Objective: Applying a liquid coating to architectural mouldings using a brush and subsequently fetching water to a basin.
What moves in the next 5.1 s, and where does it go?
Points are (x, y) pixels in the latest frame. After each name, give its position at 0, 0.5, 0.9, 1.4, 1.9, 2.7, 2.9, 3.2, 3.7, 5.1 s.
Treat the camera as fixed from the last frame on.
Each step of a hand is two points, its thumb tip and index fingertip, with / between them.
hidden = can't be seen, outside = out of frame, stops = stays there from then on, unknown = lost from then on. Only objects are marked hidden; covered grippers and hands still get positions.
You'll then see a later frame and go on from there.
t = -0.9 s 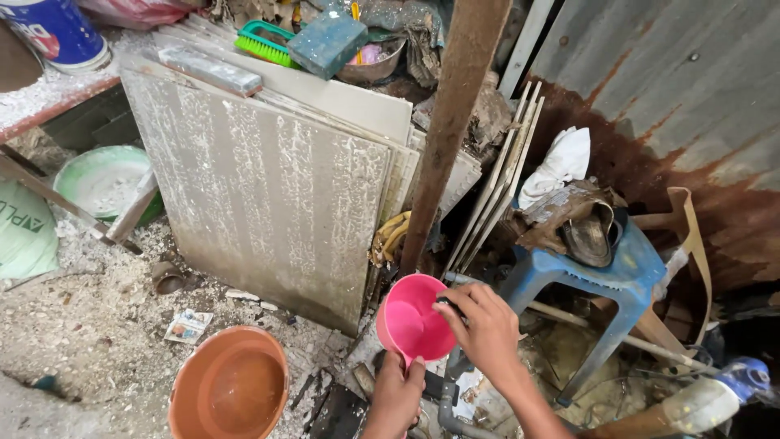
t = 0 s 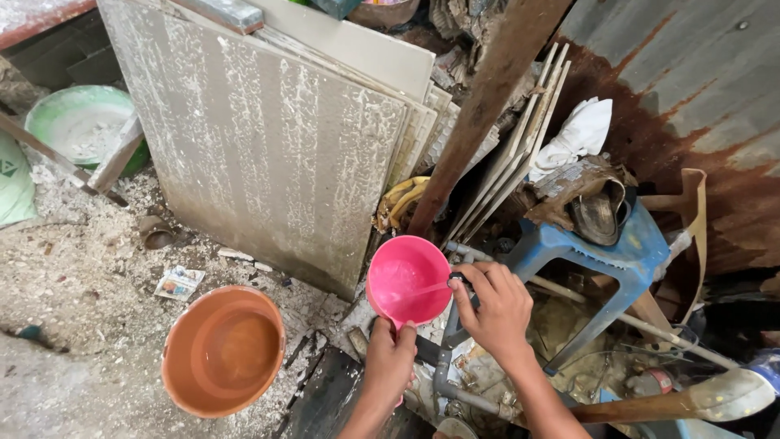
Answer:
pink plastic water dipper: (408, 282) (412, 284) (414, 286) (408, 288) (414, 289) (414, 286) (414, 287) (416, 290) (417, 290) (181, 382)
black tap handle: (464, 283) (465, 284) (468, 284) (468, 285) (473, 283) (476, 285) (477, 288) (478, 288) (479, 283) (496, 285)
left hand: (411, 322)/(407, 328) (413, 327)/(410, 334) (416, 328)/(411, 338) (411, 331)/(408, 336) (415, 332)/(412, 336) (416, 329)/(409, 334) (416, 330)/(410, 336) (418, 334)/(410, 339) (419, 333)/(411, 341) (222, 403)/(208, 413)
right hand: (450, 280)/(458, 271) (451, 282)/(461, 272) (454, 281)/(464, 273) (455, 282)/(466, 274) (459, 282)/(469, 275) (463, 286)/(473, 278) (465, 288)/(476, 281) (465, 291)/(475, 282) (471, 300)/(480, 291) (350, 362)/(344, 356)

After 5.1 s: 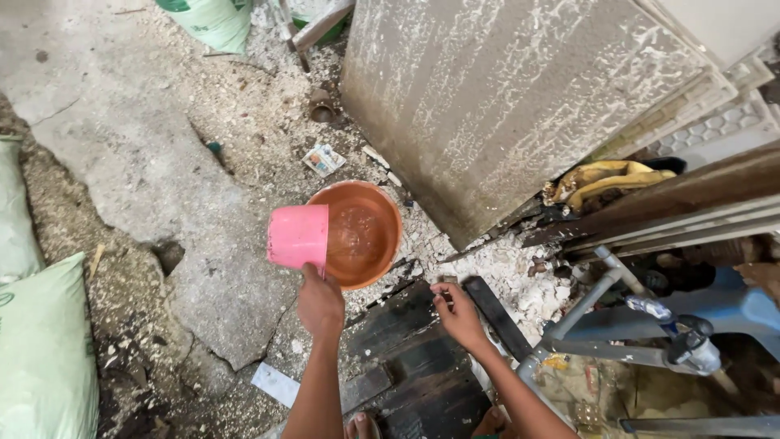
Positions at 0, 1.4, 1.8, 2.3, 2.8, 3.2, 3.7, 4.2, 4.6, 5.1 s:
pink plastic water dipper: (299, 237) (766, 66) (766, 66) (766, 66) (766, 66) hidden hidden hidden hidden hidden
orange plastic basin: (356, 234) (356, 234) (350, 247) (276, 319) hidden hidden hidden outside outside outside
left hand: (328, 271)/(315, 273) (508, 114)/(535, 72) (322, 227)/(304, 215) (241, 354)/(230, 368) unknown
right hand: (437, 298)/(433, 290) (466, 293)/(455, 290) (384, 276)/(394, 268) (391, 293)/(404, 297) outside unknown

